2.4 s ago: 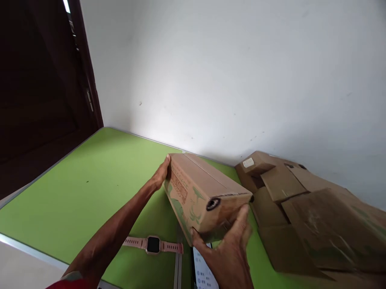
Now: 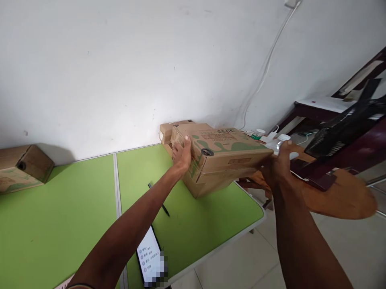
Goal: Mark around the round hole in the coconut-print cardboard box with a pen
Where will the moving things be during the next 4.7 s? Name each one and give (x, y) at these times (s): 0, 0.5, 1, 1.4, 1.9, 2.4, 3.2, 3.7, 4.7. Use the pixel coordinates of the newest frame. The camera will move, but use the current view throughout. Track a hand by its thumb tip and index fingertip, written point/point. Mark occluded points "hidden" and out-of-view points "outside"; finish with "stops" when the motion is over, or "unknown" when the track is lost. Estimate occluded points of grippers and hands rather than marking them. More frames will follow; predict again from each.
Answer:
coconut-print cardboard box marked 2422: (222, 154) (161, 177) (71, 210) (68, 216) (70, 211) (82, 208) (83, 220) (71, 224) (74, 208)

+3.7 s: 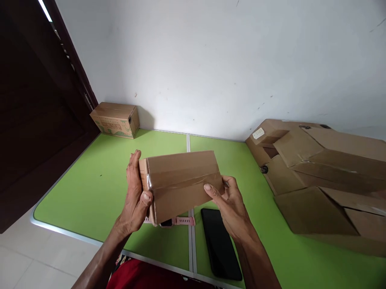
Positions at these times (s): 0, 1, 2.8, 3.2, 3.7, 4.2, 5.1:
coconut-print cardboard box marked 2422: (181, 185) (185, 173) (216, 190) (206, 189) (226, 194) (190, 161) (190, 163)
left hand: (147, 192)/(140, 152) (130, 184)/(132, 164) (171, 242)/(141, 180) (174, 225)/(185, 183) (216, 188)/(193, 113) (157, 125)/(160, 121) (141, 136)/(148, 118)
right hand: (206, 182)/(213, 178) (243, 186)/(247, 169) (254, 203)/(237, 195) (254, 183)/(233, 170) unknown

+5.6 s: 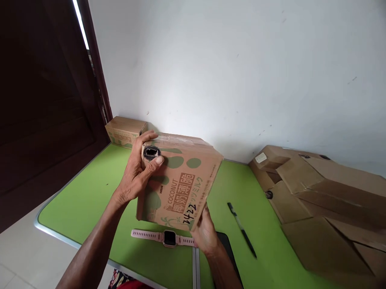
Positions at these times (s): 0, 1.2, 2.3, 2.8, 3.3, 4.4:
coconut-print cardboard box marked 2422: (179, 181) (186, 193) (172, 189) (166, 190) (169, 190) (170, 188)
black pen: (242, 230) (242, 230) (242, 230) (242, 230) (242, 230) (248, 214)
left hand: (163, 158)/(157, 137) (214, 174)/(214, 158) (191, 223)/(206, 173) (182, 229)/(198, 178) (202, 211)/(192, 168) (205, 206)/(191, 170)
right hand: (206, 200)/(184, 193) (219, 171)/(208, 160) (210, 176)/(202, 183) (202, 177)/(198, 187) (232, 206)/(234, 211) (224, 195)/(225, 188)

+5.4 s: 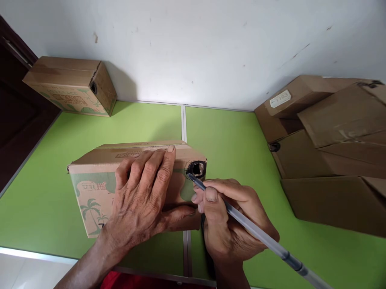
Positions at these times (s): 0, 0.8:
black pen: (256, 231) (286, 234)
right hand: (201, 189)/(204, 182) (229, 187)/(227, 188)

